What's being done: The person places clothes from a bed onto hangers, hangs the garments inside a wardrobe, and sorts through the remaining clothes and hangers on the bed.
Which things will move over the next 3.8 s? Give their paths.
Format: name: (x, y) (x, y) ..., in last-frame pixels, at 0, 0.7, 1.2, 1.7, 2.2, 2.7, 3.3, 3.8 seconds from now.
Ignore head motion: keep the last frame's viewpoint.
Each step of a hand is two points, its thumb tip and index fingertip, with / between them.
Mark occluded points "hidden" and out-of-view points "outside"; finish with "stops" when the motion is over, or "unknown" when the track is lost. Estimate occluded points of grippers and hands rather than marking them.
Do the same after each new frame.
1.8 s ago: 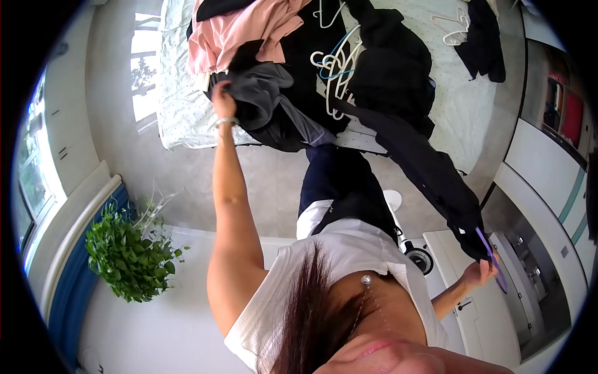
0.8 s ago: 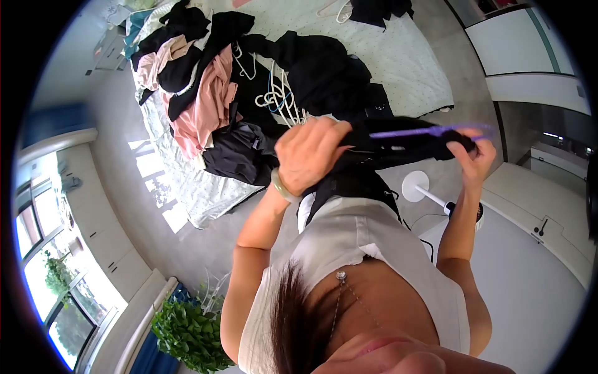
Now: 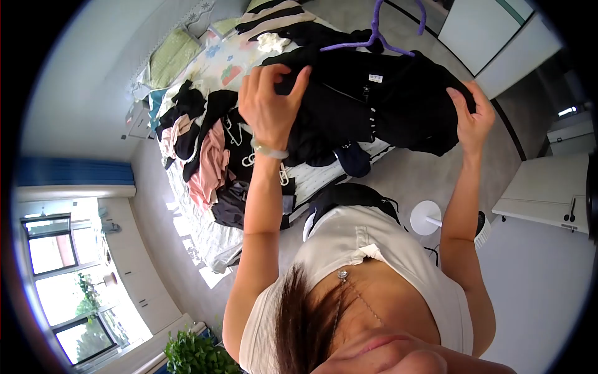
black zip-neck top: (383, 101) (507, 92) (529, 49) (519, 22) outside outside hidden hidden
purple hanger: (376, 37) (503, 34) (539, 35) (520, 11) outside hidden hidden hidden
left hand: (302, 70)/(285, 76) (478, 26)/(474, 20) (515, 19)/(512, 15) (501, 6)/(498, 3) outside outside outside unknown
right hand: (451, 88)/(454, 86) (549, 100)/(550, 102) (536, 60)/(538, 60) (527, 28)/(524, 27) outside unknown

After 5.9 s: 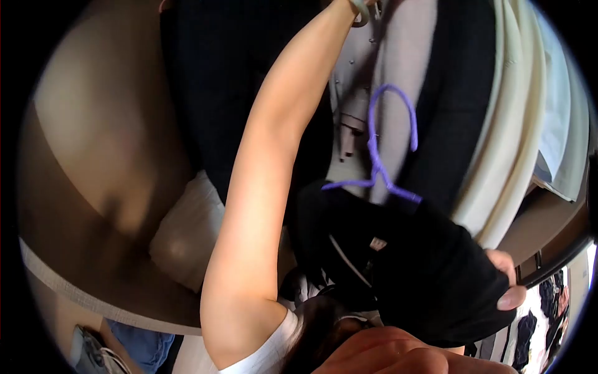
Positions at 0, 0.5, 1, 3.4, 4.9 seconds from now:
charcoal coat: (453, 103) (453, 103) hidden outside hidden

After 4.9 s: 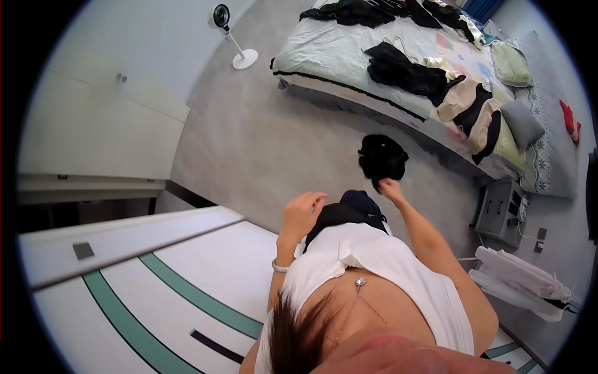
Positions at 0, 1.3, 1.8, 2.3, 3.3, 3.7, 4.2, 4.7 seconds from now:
pink garment: hidden outside outside outside outside (414, 11) outside outside
left hand: (320, 201)/(322, 197) (228, 1)/(230, 2) outside outside outside outside outside outside
right hand: (382, 187)/(380, 188) (308, 50)/(307, 53) (312, 13)/(310, 14) outside outside (448, 5)/(452, 8) outside outside

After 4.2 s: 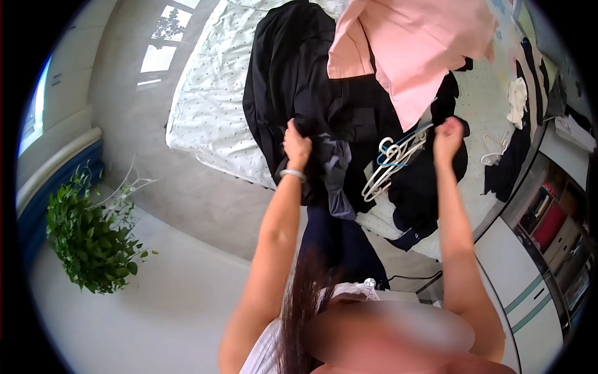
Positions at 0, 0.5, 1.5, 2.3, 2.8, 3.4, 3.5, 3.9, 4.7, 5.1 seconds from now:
gray pinstriped shirt: (329, 164) (360, 255) (256, 143) (256, 143) (256, 143) (262, 131) (278, 115) (289, 115) (272, 140) (213, 198)
blue wire hanger: (400, 150) (400, 150) (400, 150) (410, 148) (370, 192) (370, 201) (360, 193) (372, 172) (374, 225) (414, 305)
black jacket: (285, 84) (332, 185) (240, 88) stops
left hand: (306, 139)/(291, 121) (367, 303)/(384, 260) (249, 210)/(250, 199) (254, 223)/(257, 217) (338, 210)/(340, 184) (297, 136)/(295, 122) (297, 110)/(292, 87) (332, 145)/(325, 138) (275, 181)/(267, 165) unknown
right hand: (444, 125)/(451, 119) (371, 187)/(352, 183) (304, 229)/(304, 226) (395, 157)/(394, 157) (346, 258)/(347, 243) (354, 273)/(367, 237) (347, 275)/(362, 235) (332, 247)/(341, 214) (339, 275)/(342, 251) (349, 341)/(347, 325)

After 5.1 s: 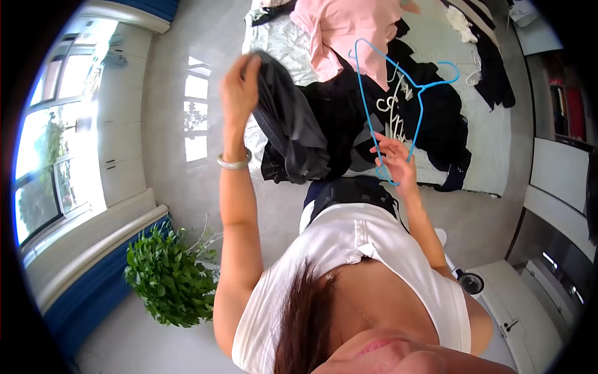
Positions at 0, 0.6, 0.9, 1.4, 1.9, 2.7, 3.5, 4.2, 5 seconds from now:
gray pinstriped shirt: (288, 117) (336, 105) (369, 133) (361, 129) (336, 121) (297, 131) (358, 133) (355, 133) (370, 144)
blue wire hanger: (394, 101) (431, 180) (420, 173) (491, 153) (428, 147) (408, 164) (352, 165) (382, 155) (404, 165)
left hand: (256, 60)/(252, 54) (295, 22)/outside (385, 104)/(413, 89) (368, 84)/(374, 65) (264, 144)/(244, 129) (256, 181)/(241, 178) (268, 155)/(273, 136) (307, 140)/(302, 124) (341, 143)/(333, 131)
right hand: (391, 159)/(381, 145) (419, 210)/(407, 209) (410, 201)/(398, 196) (432, 159)/(422, 141) (457, 113)/(454, 105) (343, 164)/(350, 155) (440, 145)/(447, 142) (427, 139)/(433, 132) (461, 148)/(458, 138)

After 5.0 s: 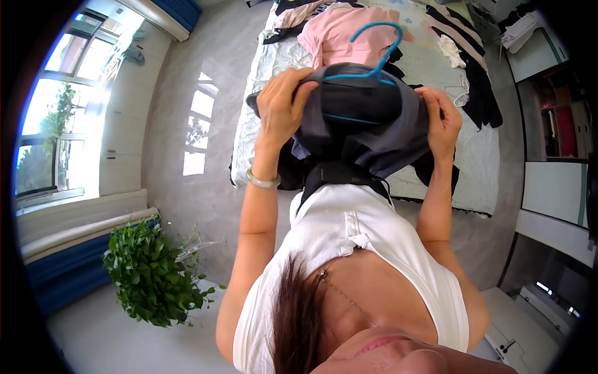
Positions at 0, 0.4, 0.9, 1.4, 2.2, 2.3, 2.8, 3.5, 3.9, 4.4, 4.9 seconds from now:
gray pinstriped shirt: (350, 117) (346, 110) (345, 107) (347, 117) (339, 138) (339, 136) (350, 126) (342, 127) (344, 135) (350, 140) (345, 135)
blue wire hanger: (364, 82) (380, 79) (386, 67) (372, 76) (338, 108) (338, 107) (339, 85) (341, 86) (350, 100) (362, 107) (351, 89)
left hand: (320, 85)/(314, 76) (328, 87)/(327, 76) (314, 113)/(330, 102) (350, 139)/(348, 133) (338, 170)/(340, 162) (339, 164)/(338, 158) (358, 138)/(354, 135) (357, 140)/(352, 134) (358, 145)/(352, 142) (362, 151)/(358, 146) (354, 159)/(352, 147)
right hand: (423, 96)/(420, 90) (411, 89)/(417, 80) (420, 83)/(426, 73) (406, 86)/(409, 72) (390, 125)/(384, 122) (393, 123)/(388, 119) (379, 141)/(374, 135) (371, 140)/(371, 129) (368, 145)/(366, 134) (372, 151)/(367, 145) (391, 115)/(395, 105)

